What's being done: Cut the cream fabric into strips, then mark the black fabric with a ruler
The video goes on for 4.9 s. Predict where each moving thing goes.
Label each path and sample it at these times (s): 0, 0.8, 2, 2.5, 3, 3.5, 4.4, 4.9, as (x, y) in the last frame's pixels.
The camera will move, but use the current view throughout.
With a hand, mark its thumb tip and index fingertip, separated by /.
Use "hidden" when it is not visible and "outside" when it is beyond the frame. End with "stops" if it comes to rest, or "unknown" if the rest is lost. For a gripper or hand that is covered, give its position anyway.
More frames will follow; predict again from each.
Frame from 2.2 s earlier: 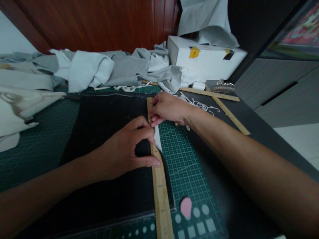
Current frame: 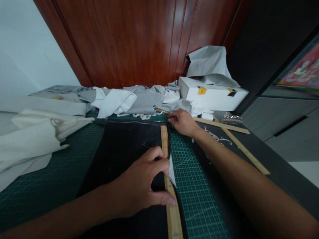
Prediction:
black fabric piece: (127, 179) (128, 175) (130, 177) (128, 185) (126, 189) (129, 186) stops
wide wooden ruler: (169, 186) (169, 179) (168, 181) (169, 195) (173, 205) (174, 203) stops
left hand: (177, 207)/(169, 182) (177, 207)/(168, 181) (176, 207)/(167, 181) (177, 209)/(169, 182) (178, 208)/(169, 181) (180, 209)/(172, 178) (180, 209)/(179, 175) (180, 208)/(180, 176)
right hand: (171, 120)/(168, 120) (164, 124)/(165, 121) (170, 115)/(169, 115) (171, 139)/(170, 137) (170, 179)/(179, 181) (173, 183)/(178, 188) (181, 184)/(176, 180) (181, 179)/(183, 177)

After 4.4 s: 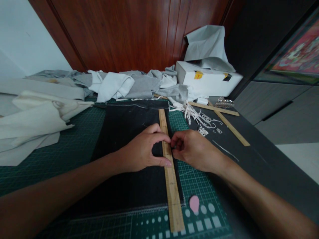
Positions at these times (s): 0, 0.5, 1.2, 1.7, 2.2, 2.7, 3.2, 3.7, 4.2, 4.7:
pink tailor's chalk: (194, 204) (194, 204) (194, 204) (194, 204) (194, 204) (194, 203) (191, 202) (187, 200) (183, 200) hidden
left hand: (173, 167)/(173, 146) (173, 167)/(174, 147) (173, 167)/(173, 145) (173, 167)/(172, 146) (172, 169)/(171, 148) (173, 168)/(172, 149) (172, 168)/(172, 148) (171, 166)/(171, 146) (172, 167)/(167, 147) (171, 167)/(166, 149)
right hand: (175, 152)/(171, 150) (176, 149)/(177, 148) (169, 153)/(174, 154) (172, 158)/(179, 162) (181, 160)/(188, 166) (193, 206)/(198, 208) (191, 212)/(195, 216) (184, 210)/(188, 206) (181, 205)/(183, 203) (182, 201)/(182, 200)

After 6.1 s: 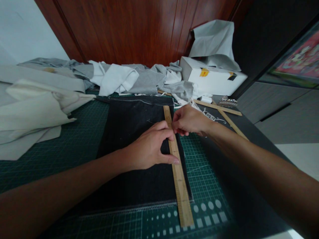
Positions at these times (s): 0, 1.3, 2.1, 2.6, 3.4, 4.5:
black fabric piece: (137, 151) (137, 151) (137, 151) (135, 153) (134, 154) (127, 217)
wide wooden ruler: (176, 161) (174, 156) (175, 163) (174, 164) (175, 166) (181, 222)
left hand: (180, 164)/(174, 146) (179, 163)/(172, 145) (178, 164)/(172, 147) (177, 164)/(173, 148) (148, 172)/(153, 162) outside/(182, 203)
right hand: (176, 129)/(175, 130) (171, 98)/(169, 99) (194, 164)/(190, 161) (177, 185)/(178, 181) (190, 185)/(188, 192) (204, 210)/(201, 215)

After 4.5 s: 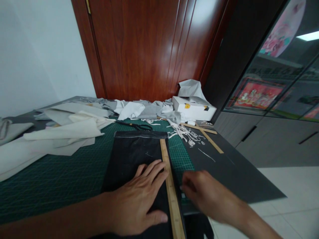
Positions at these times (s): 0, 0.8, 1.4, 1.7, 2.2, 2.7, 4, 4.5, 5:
black fabric piece: (140, 183) (141, 175) (142, 178) (142, 177) (144, 175) (144, 173) (142, 177) (140, 177) (141, 173)
wide wooden ruler: (170, 186) (170, 180) (167, 180) (165, 179) (167, 176) (168, 173) (167, 167) stops
bunch of thin cream fabric strips: (182, 131) (183, 127) (191, 130) stops
left hand: (164, 215)/(171, 175) (166, 215)/(176, 178) (165, 188)/(170, 168) (165, 184)/(167, 157) (169, 189)/(169, 159) (171, 190)/(170, 160) (168, 172)/(170, 162) (173, 167)/(167, 150) (168, 142)/(167, 138)
right hand: (185, 184)/(184, 189) (183, 133)/(184, 130) (178, 175)/(172, 170) (175, 171)/(172, 173) (177, 181)/(177, 185) (177, 179)/(178, 184) (163, 126)/(164, 125) (165, 128)/(166, 126) (164, 131)/(165, 128)

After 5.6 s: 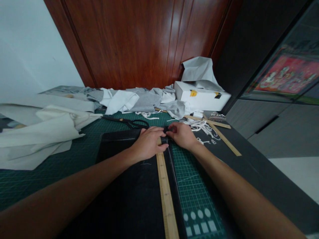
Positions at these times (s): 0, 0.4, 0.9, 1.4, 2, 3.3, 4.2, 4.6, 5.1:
black fabric piece: (134, 186) (133, 187) (133, 186) (132, 187) (132, 186) (132, 189) (131, 194) (133, 189) (132, 189)
left hand: (167, 145)/(167, 137) (166, 133)/(162, 129) (165, 129)/(162, 131) (162, 133)/(162, 130) (160, 130)/(158, 128) (154, 137)/(155, 138) (153, 152)/(151, 150) (165, 129)/(159, 131) (166, 127)/(163, 124)

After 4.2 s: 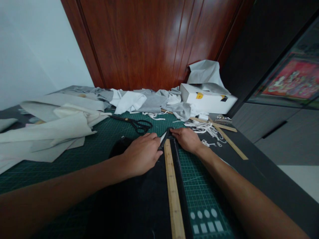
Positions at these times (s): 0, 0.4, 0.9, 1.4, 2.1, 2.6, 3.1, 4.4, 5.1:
black fabric piece: (139, 189) (141, 186) (139, 185) stops
left hand: (160, 150)/(159, 149) (172, 129)/(166, 131) (172, 127)/(169, 124) (165, 129)/(169, 129) (163, 128)/(168, 127) (165, 128)/(168, 129) (168, 128)/(169, 130) (170, 126)/(173, 123) (169, 132)/(171, 131)
right hand: (173, 133)/(169, 131) (173, 133)/(168, 133) (173, 134)/(169, 132) (176, 129)/(176, 128) (170, 133)/(174, 129) (174, 143)/(175, 132) (173, 143)/(167, 133) (174, 143)/(167, 137) (173, 144)/(168, 129)

